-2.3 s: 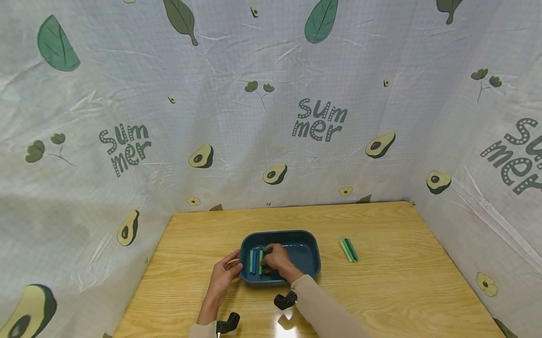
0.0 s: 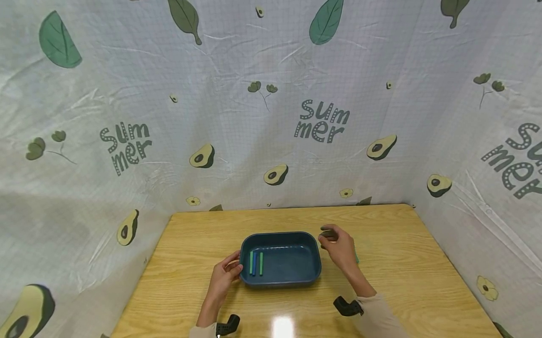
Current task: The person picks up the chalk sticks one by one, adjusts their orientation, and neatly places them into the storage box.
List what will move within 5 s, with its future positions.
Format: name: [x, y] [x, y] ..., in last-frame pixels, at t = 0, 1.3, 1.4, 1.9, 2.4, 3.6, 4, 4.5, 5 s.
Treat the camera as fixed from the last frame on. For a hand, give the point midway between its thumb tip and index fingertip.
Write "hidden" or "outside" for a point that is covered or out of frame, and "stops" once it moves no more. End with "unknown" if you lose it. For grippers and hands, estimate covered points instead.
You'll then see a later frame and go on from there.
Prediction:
muted green chalk stick: [353, 250] [353, 250] [353, 250] [353, 250] [353, 250] [353, 247] [355, 244] [351, 244] [345, 241]
right hand: [316, 232] [354, 243] [355, 244] [355, 248] [354, 249] [353, 246] [355, 244] [349, 244] [343, 239]

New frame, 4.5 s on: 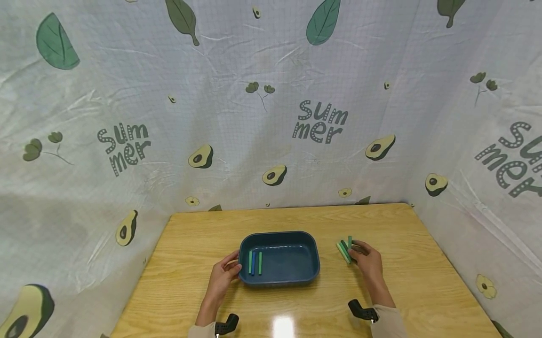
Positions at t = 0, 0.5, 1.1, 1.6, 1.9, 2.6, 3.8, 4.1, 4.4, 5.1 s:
muted green chalk stick: [350, 246] [344, 243] [335, 240] [320, 236] [310, 235] [290, 244] [269, 260] [268, 263] [262, 266] [262, 266]
right hand: [347, 245] [342, 241] [335, 236] [319, 231] [310, 230] [289, 240] [267, 256] [266, 259] [266, 259] [278, 245]

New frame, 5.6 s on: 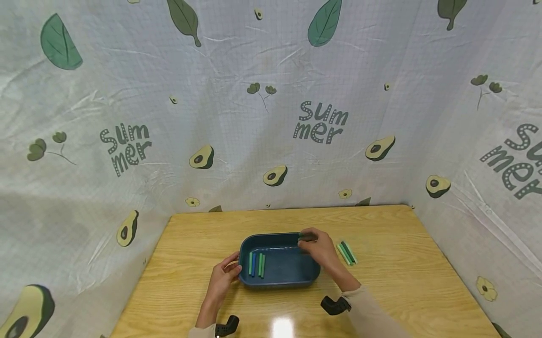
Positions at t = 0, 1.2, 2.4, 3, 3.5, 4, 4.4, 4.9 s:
right hand: [295, 238] [340, 233] [351, 244] [350, 248] [350, 248] [349, 247] [350, 245] [352, 242]

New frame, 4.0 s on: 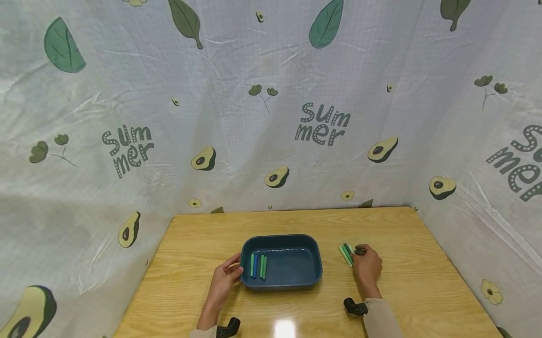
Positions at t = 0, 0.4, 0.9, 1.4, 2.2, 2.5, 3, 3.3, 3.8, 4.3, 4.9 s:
pale mint chalk stick: [352, 252] [354, 250] [355, 247] [348, 241] [334, 238] [322, 239] [300, 245] [291, 249] [277, 256] [274, 262] [272, 266]
right hand: [351, 249] [353, 248] [354, 245] [346, 237] [334, 231] [322, 233] [299, 239] [290, 242] [276, 250] [272, 256] [269, 260]

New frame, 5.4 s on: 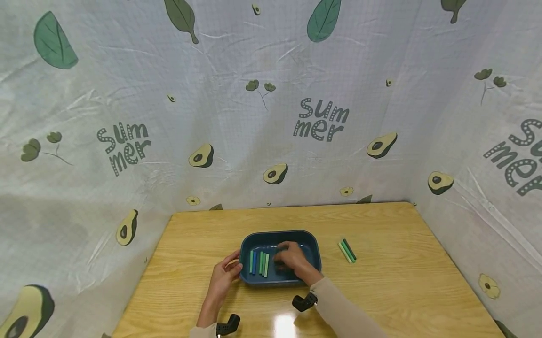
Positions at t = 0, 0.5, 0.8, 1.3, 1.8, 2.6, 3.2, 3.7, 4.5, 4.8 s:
right hand: [272, 254] [282, 243] [293, 240] [315, 235] [332, 232] [347, 239] [352, 243] [350, 245] stops

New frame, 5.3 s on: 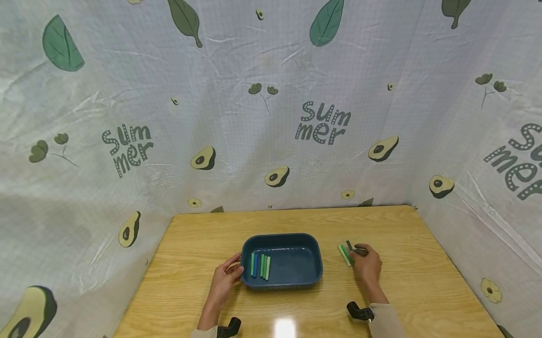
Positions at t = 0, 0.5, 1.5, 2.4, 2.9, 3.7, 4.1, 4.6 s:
dark green chalk stick: [351, 248] [351, 247] [342, 242] [310, 241] [290, 247] [278, 261] [277, 265] [273, 269]
right hand: [350, 248] [349, 248] [341, 237] [309, 236] [288, 242] [276, 255] stops

